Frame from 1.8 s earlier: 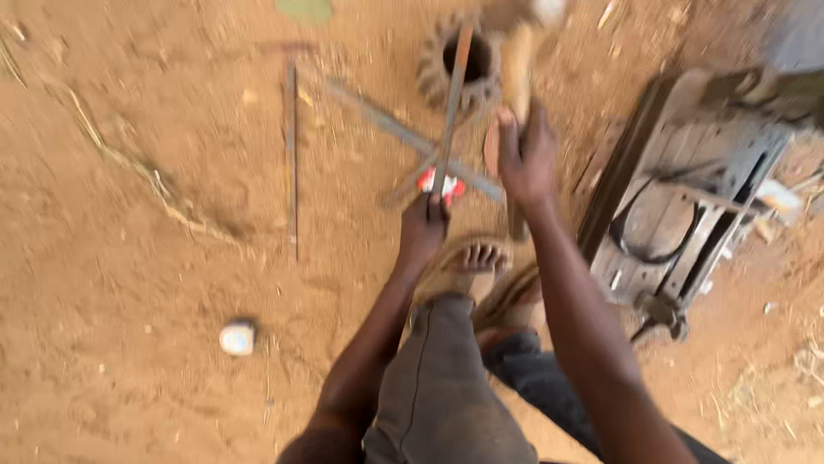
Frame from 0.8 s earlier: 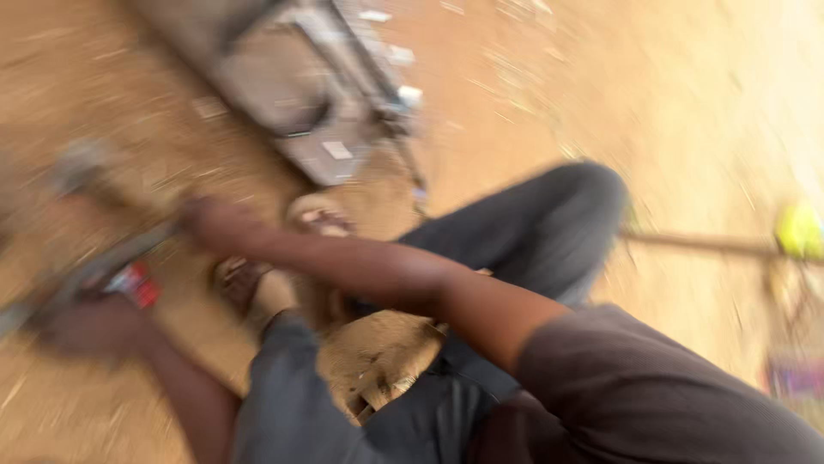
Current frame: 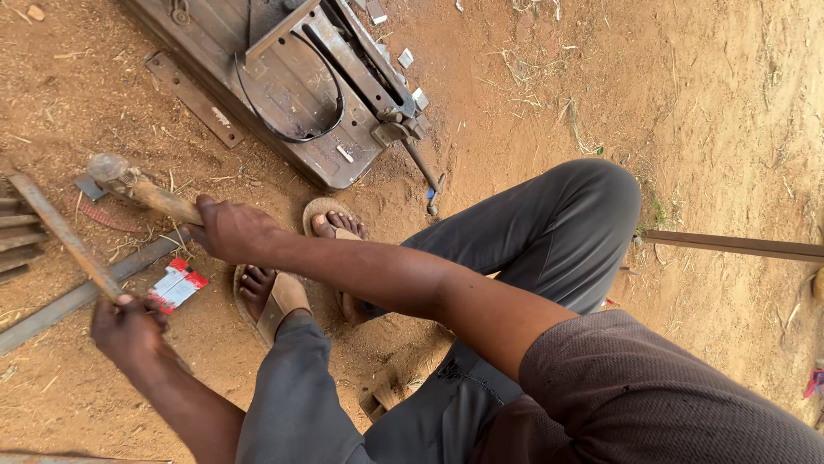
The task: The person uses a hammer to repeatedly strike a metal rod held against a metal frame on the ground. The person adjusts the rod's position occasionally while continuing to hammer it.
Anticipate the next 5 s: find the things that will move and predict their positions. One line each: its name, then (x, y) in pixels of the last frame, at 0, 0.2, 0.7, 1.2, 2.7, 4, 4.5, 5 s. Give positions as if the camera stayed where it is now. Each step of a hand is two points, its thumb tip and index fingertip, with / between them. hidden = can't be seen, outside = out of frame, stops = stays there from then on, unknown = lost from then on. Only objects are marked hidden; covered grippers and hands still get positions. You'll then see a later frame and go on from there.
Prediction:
wooden-handled hammer: (174, 206) (170, 205) (210, 188) (85, 167) (43, 147) (26, 131) (87, 136) (205, 169)
brownish flat metal bar: (93, 268) (99, 290) (26, 309) outside outside outside outside outside
left hand: (127, 297)/(138, 302) (128, 312)/(153, 320) (121, 292)/(125, 273) (79, 263)/(115, 268) (88, 272)/(87, 266) (85, 273)/(110, 263) (81, 277)/(103, 264) outside
right hand: (187, 231)/(206, 216) (184, 226)/(204, 211) (245, 207)/(246, 199) (77, 178)/(92, 183) outside/(19, 142) outside (71, 150)/(104, 144) (194, 177)/(215, 174)

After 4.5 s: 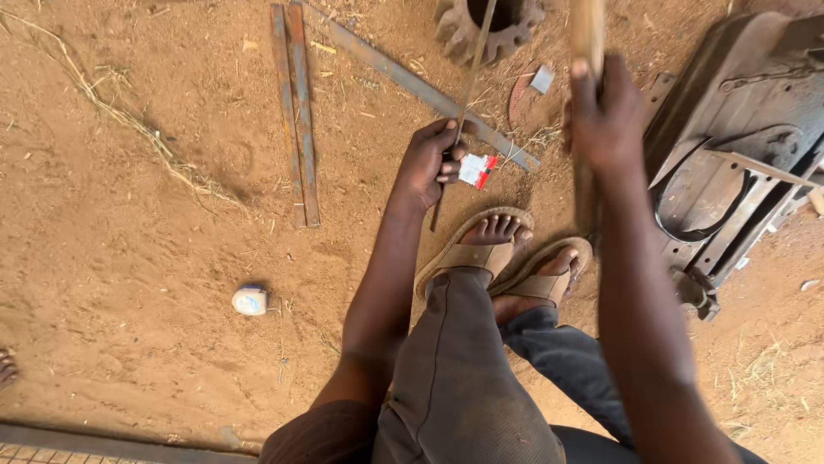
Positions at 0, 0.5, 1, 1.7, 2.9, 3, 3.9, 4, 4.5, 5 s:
wooden-handled hammer: (587, 71) (569, 147) (565, 143) (537, 74) (557, 53) (552, 61) (542, 85) (522, 105) (553, 108) (551, 112)
brownish flat metal bar: (465, 103) (504, 72) (501, 77) (477, 71) (474, 75) (472, 81) (480, 65) (476, 66) (486, 72) (500, 64)
left hand: (453, 126)/(471, 134) (496, 39)/(513, 67) (489, 48)/(508, 74) (479, 75)/(487, 102) (464, 76)/(481, 107) (466, 76)/(483, 108) (471, 61)/(487, 95) (472, 60)/(489, 93) (475, 78)/(499, 102) (490, 52)/(511, 71)
right hand: (573, 69)/(580, 82) (557, 143)/(564, 154) (554, 144)/(560, 156) (528, 73)/(550, 53) (551, 64)/(557, 59) (538, 71)/(551, 57) (523, 95)/(535, 87) (516, 104)/(527, 97) (541, 105)/(546, 112) (541, 104)/(547, 114)

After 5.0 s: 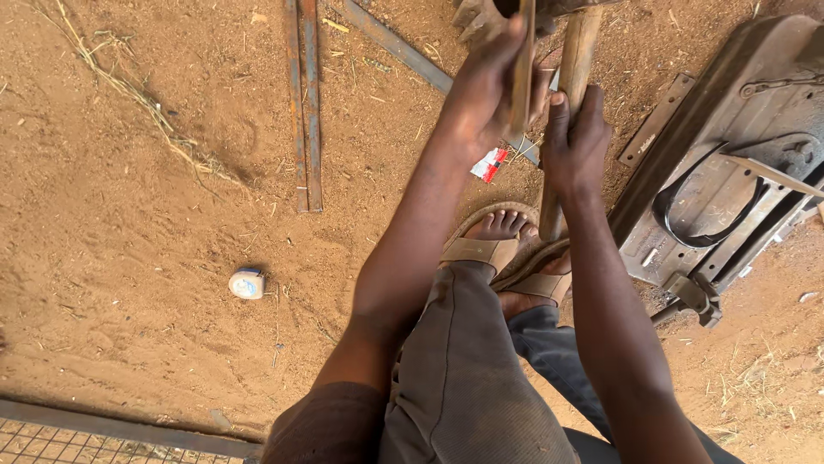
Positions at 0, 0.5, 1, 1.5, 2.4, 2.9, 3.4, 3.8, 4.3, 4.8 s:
wooden-handled hammer: (570, 101) (565, 67) (549, 60) (572, 49) (571, 94) (616, 74) (582, 64) (592, 54) (555, 59) (557, 34)
brownish flat metal bar: (524, 45) (485, 81) (483, 89) (483, 88) (522, 45) (497, 70) (497, 91) (492, 90) (487, 64) (485, 72)
left hand: (514, 31)/(535, 54) (483, 106)/(487, 119) (471, 128)/(474, 147) (464, 132)/(470, 156) (504, 33)/(531, 62) (491, 95)/(495, 125) (485, 121)/(483, 149) (477, 122)/(478, 154) (471, 90)/(484, 128) (467, 112)/(480, 149)
right hand: (561, 91)/(566, 103) (554, 75)/(576, 57) (544, 50)/(563, 45) (559, 33)/(560, 44) (564, 86)/(565, 97) (601, 90)/(599, 82) (570, 63)/(575, 63) (581, 45)/(583, 47) (544, 60)/(554, 63) (545, 22)/(554, 27)

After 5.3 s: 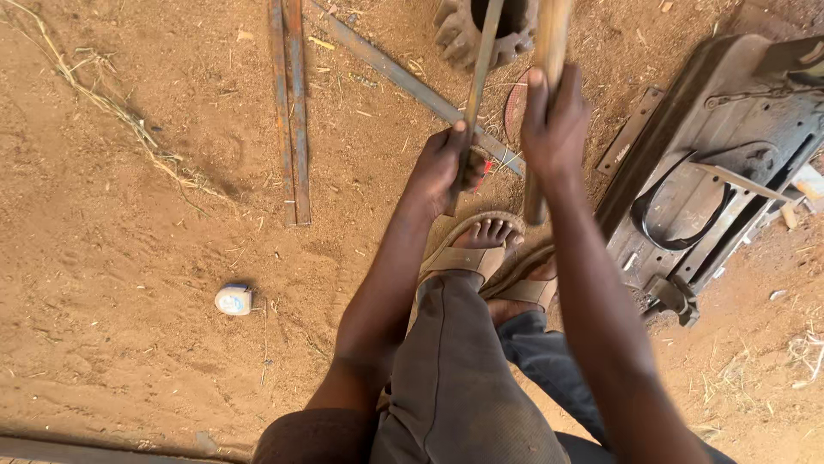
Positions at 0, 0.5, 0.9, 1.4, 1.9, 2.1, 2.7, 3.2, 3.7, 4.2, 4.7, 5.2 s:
wooden-handled hammer: (546, 75) (556, 111) (563, 118) (590, 196) (581, 193) (583, 191) (584, 196) (586, 153) (576, 83) (557, 85) (556, 82) (599, 63)
brownish flat metal bar: (476, 93) (532, 59) (500, 69) (482, 47) (461, 22) (473, 48) (551, 56) (489, 89) (488, 88) (481, 95) (477, 102) (484, 102)
left hand: (464, 121)/(481, 146) (507, 27)/(536, 52) (503, 65)/(514, 97) unknown
right hand: (544, 73)/(548, 77) (545, 115)/(556, 121) (553, 119)/(556, 133) (582, 191)/(584, 202) (569, 192)/(580, 201) (571, 192)/(578, 200) (575, 195)/(579, 203) (574, 177)/(572, 182) (565, 84)/(568, 86) (551, 85)/(554, 84) (549, 82)/(549, 84) (598, 50)/(591, 47)

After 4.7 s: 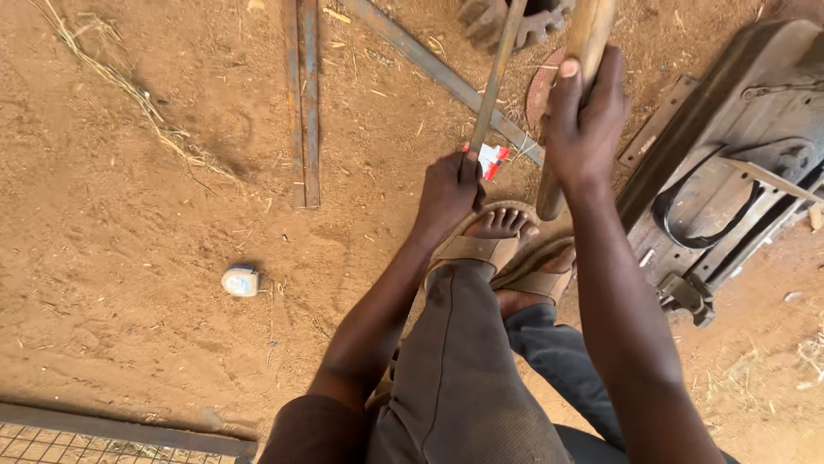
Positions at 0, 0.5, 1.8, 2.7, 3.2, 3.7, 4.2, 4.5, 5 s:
wooden-handled hammer: (581, 64) (631, 45) (698, 49) (613, 66) (564, 90) (575, 92) (581, 89) (575, 53) (575, 43)
brownish flat metal bar: (494, 84) (502, 84) (505, 87) (488, 92) (495, 70) (529, 41) (501, 57) (503, 69) (505, 63)
left hand: (477, 151)/(479, 182) (472, 172)/(472, 200) (470, 164)/(461, 178) (467, 154)/(471, 174) (490, 70)/(513, 88) (520, 42)/(545, 78) (492, 117)/(496, 135) (491, 118)/(494, 134) (482, 132)/(486, 152)
right hand: (574, 63)/(573, 66) (631, 30)/(623, 26) outside (591, 34)/(602, 30) (549, 81)/(571, 80) (558, 95)/(581, 94) (577, 84)/(576, 91) (565, 61)/(583, 45) (569, 43)/(587, 43)

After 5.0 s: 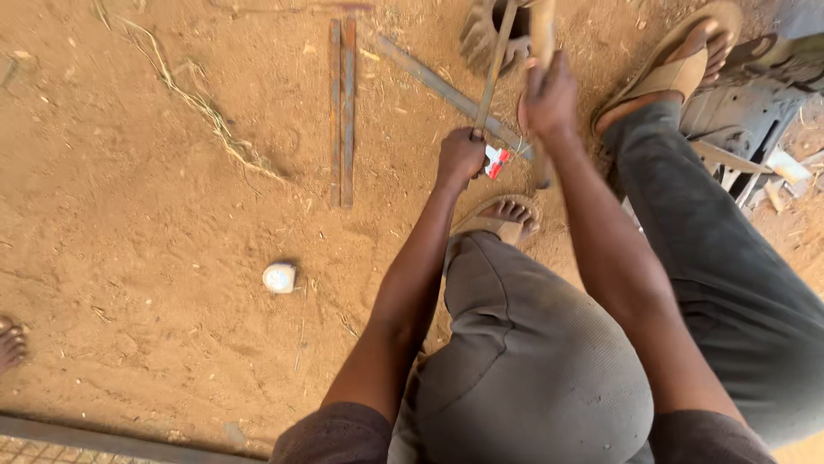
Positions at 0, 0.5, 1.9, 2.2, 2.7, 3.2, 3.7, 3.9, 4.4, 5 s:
wooden-handled hammer: (542, 62) (552, 54) (542, 99) (550, 76) (568, 45) (538, 64) (542, 104) (544, 98) (550, 103) (553, 95)
brownish flat metal bar: (492, 80) (489, 86) (488, 87) (484, 87) (481, 85) (482, 89) (501, 82) (510, 61) (526, 40) (493, 66)
left hand: (478, 133)/(482, 150) (475, 140)/(478, 161) (488, 113)/(490, 138) (482, 110)/(482, 141) (476, 110)/(480, 140) (476, 113)/(478, 140) (493, 90)/(505, 111) (503, 47)/(517, 70) (515, 18)/(534, 40) (490, 79)/(498, 101)
right hand: (537, 62)/(550, 62) (541, 46)/(549, 54) (534, 90)/(543, 94) (549, 65)/(550, 63) (565, 23)/(572, 14) (530, 57)/(537, 57) (535, 94)/(542, 100) (538, 93)/(547, 97) (539, 96)/(550, 101) (548, 76)/(551, 82)

